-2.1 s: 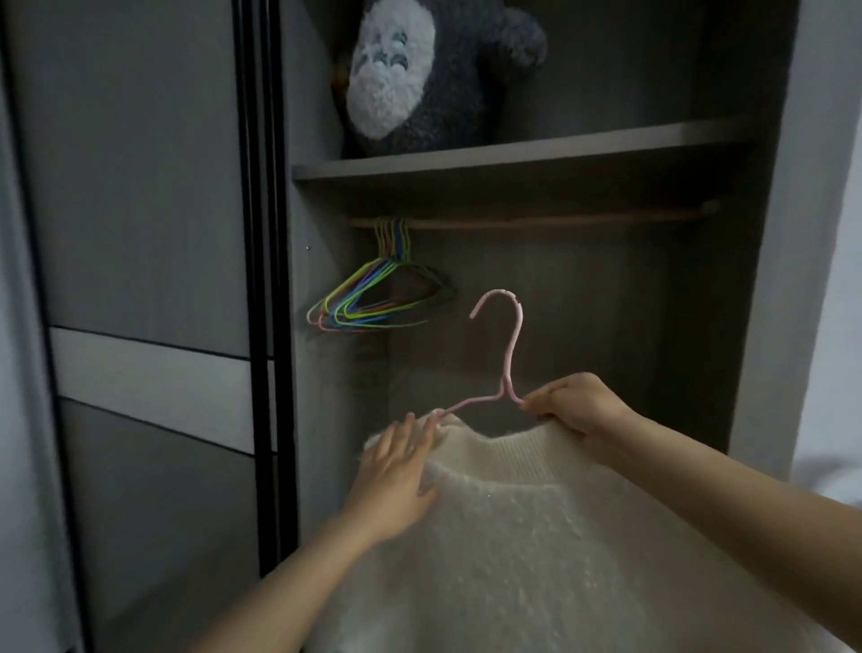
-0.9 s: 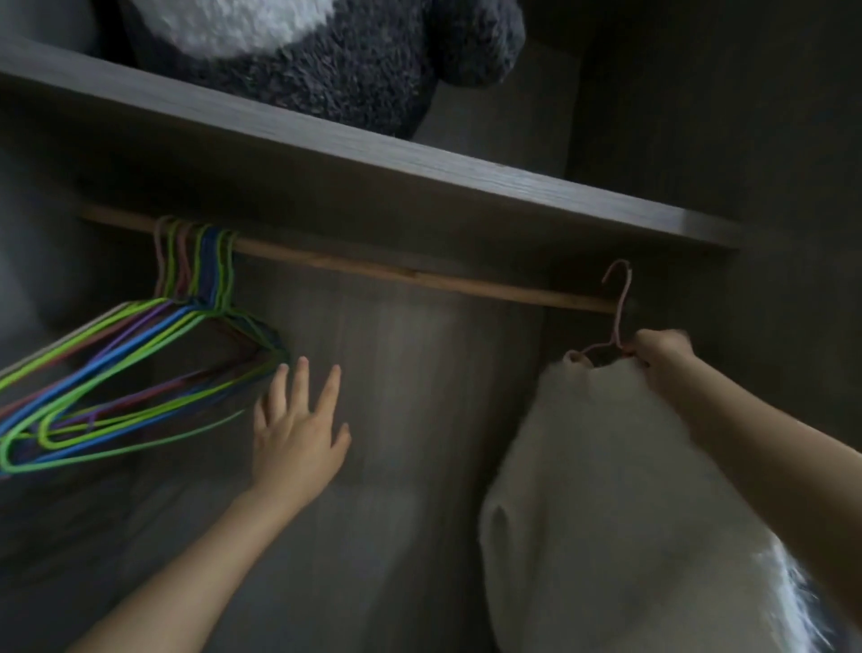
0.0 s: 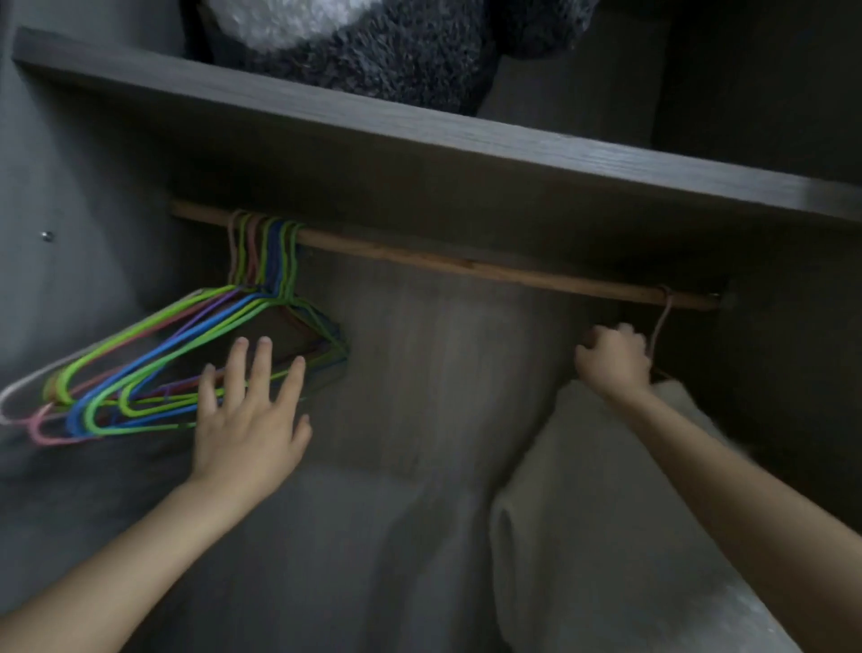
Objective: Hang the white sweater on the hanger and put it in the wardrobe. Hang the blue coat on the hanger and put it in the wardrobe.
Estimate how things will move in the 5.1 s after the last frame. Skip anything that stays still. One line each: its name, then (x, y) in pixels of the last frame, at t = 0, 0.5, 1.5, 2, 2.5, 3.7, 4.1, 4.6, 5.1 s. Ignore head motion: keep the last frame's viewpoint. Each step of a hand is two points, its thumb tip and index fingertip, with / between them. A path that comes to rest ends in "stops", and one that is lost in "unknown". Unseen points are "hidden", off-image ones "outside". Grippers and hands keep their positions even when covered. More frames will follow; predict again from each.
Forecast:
green hanger: (283, 307) (283, 307) (349, 292) (464, 314) (722, 462) hidden hidden hidden hidden
left hand: (292, 440)/(283, 382) (122, 422)/(97, 376) (149, 443)/(165, 407) (341, 503)/(341, 447) (684, 648)/(591, 510) unknown
right hand: (582, 349)/(588, 347) (237, 358)/(244, 396) (331, 353)/(313, 373) (547, 370)/(542, 389) outside unknown

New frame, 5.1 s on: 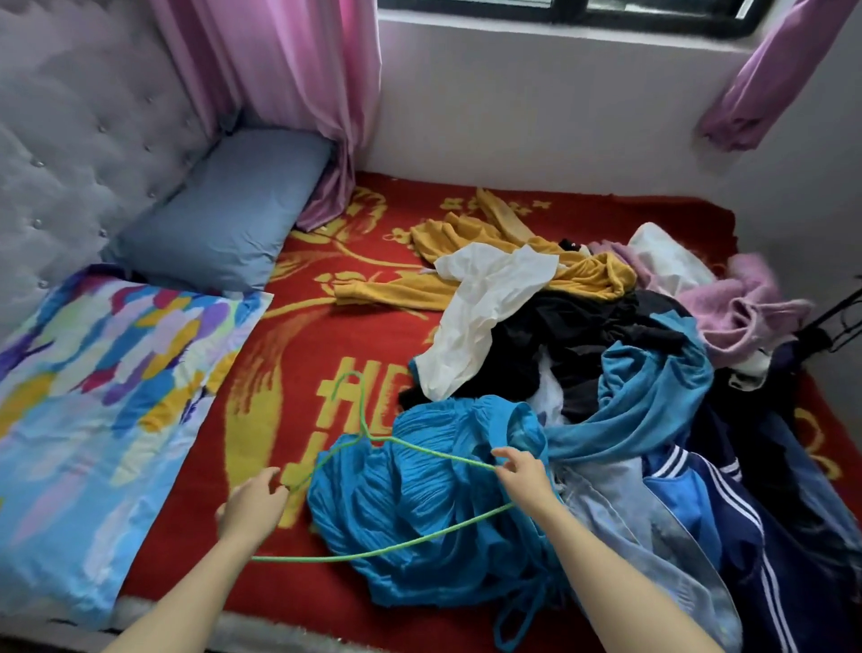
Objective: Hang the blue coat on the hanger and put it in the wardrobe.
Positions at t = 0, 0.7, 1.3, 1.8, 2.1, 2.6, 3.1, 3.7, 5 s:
green hanger: (366, 438) (399, 456) stops
blue coat with navy sleeves: (734, 539) (734, 539) (734, 539) (734, 539) (733, 535) (800, 451) outside outside (105, 397)
left hand: (280, 484)/(275, 465) (397, 415)/(399, 399) (508, 436)/(504, 415) (487, 467)/(476, 446) (502, 470)/(491, 451) (670, 426)/(634, 362) (847, 337)/(799, 192) outside outside
right hand: (496, 464)/(489, 456) (576, 508)/(578, 496) (676, 504)/(695, 502) (678, 502)/(712, 498) (718, 504)/(717, 510) outside unknown

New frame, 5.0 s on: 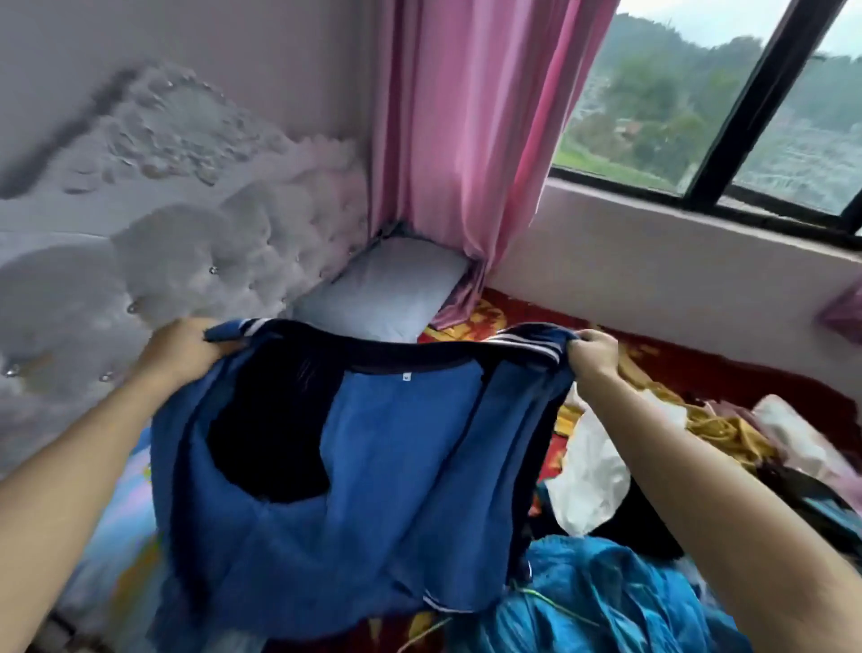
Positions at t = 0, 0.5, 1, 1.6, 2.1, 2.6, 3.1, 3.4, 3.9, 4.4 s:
green hanger: (532, 595) (532, 595) (532, 595) (532, 595) (518, 603) (550, 543) (500, 442) (494, 380) (427, 383) (427, 387)
blue coat with navy sleeves: (364, 471) (339, 493) (367, 525) (368, 533) (376, 525) (356, 525) (277, 533) (247, 531) (247, 552) (280, 520)
left hand: (251, 341)/(227, 350) (251, 386)/(226, 419) (339, 536)/(328, 549) (321, 603)/(298, 633) (320, 589)/(301, 624) (296, 503)/(278, 522) (266, 421)/(244, 437) (228, 346)/(228, 369) (255, 350)/(270, 361) (300, 374)/(295, 324)
right hand: (569, 353)/(555, 340) (473, 382)/(467, 372) (545, 588)/(551, 598) (538, 613)/(536, 582) (559, 623)/(553, 629) (581, 540)/(601, 558) (549, 446)/(558, 488) (526, 390)/(527, 430) (469, 389)/(467, 433) (454, 417)/(455, 442)

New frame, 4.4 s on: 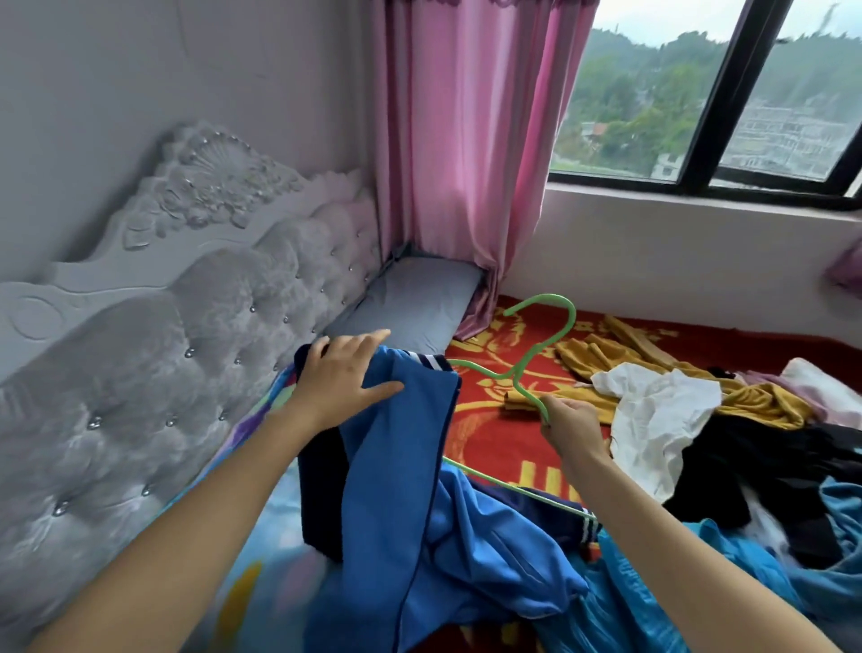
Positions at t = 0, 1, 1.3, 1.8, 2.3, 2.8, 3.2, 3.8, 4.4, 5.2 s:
green hanger: (515, 376) (383, 312) (324, 323) (279, 297) (262, 290) (356, 309) (278, 187) (306, 138) (374, 161) (434, 225)
blue coat with navy sleeves: (411, 512) (353, 470) (319, 480) (295, 472) (316, 476) (348, 447) (340, 396) (357, 358) (380, 383) (380, 407)
left hand: (397, 379)/(382, 336) (306, 340)/(313, 326) (250, 355)/(261, 338) (208, 348)/(221, 325) (197, 339)/(196, 316) (277, 335)/(269, 333) (203, 255)/(208, 273) (237, 214)/(225, 162) (277, 267)/(261, 246) (291, 277)/(280, 262)
right hand: (540, 401)/(553, 421) (531, 372)/(519, 385) (480, 410)/(472, 425) (372, 470)/(386, 477) (469, 358)/(470, 357) (472, 262)/(469, 261) (443, 253)/(436, 242) (458, 191)/(504, 211) (488, 207)/(529, 227) (468, 261)/(482, 264)

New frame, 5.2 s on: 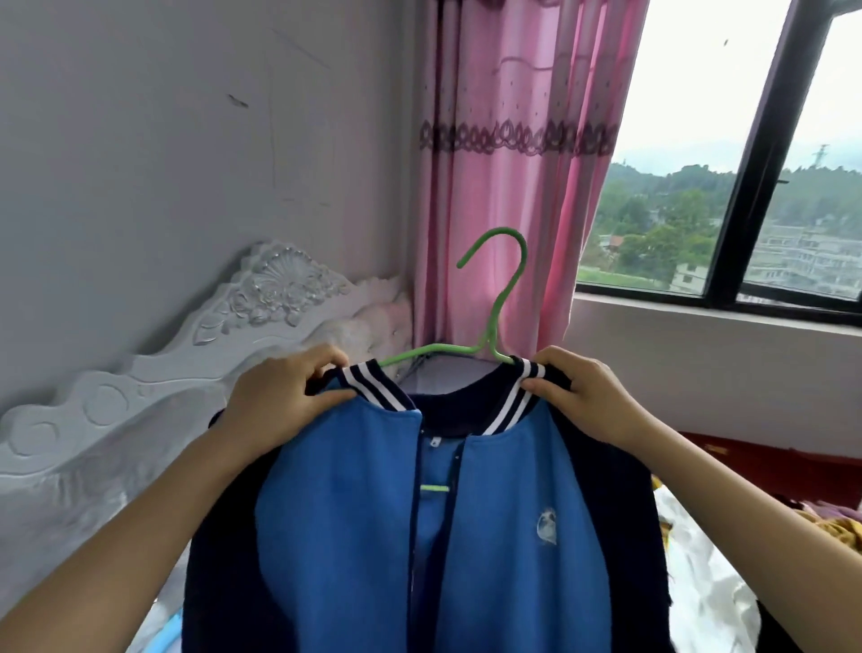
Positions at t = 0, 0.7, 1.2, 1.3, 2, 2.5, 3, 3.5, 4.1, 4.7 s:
green hanger: (488, 345) (459, 358) hidden hidden hidden hidden hidden hidden hidden hidden
blue coat with navy sleeves: (431, 525) outside hidden hidden hidden hidden hidden hidden hidden hidden
left hand: (357, 387)/(349, 373) outside unknown
right hand: (519, 379)/(531, 381) (515, 410)/(552, 419) unknown

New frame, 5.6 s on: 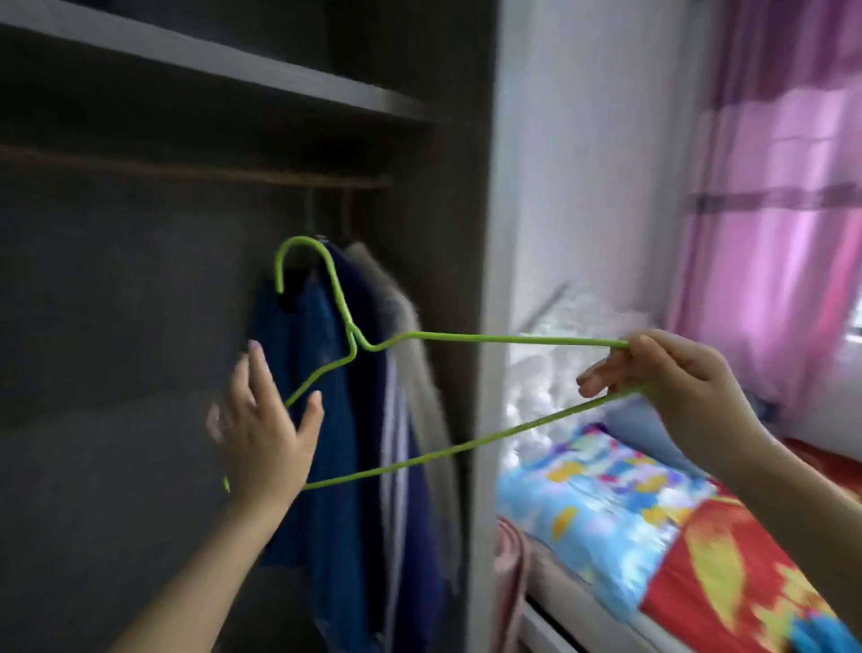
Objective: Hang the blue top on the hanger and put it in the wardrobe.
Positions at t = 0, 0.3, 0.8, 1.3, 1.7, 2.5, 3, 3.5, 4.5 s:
lime green hanger: (357, 342) (774, 416) outside outside outside outside outside outside outside
turquoise blue top: (824, 635) (824, 635) (824, 635) (824, 635) (824, 635) (824, 635) outside outside outside
left hand: (315, 390)/(259, 354) (590, 465)/(585, 476) outside outside outside outside outside outside outside
right hand: (623, 335)/(597, 377) outside outside outside outside outside outside outside outside

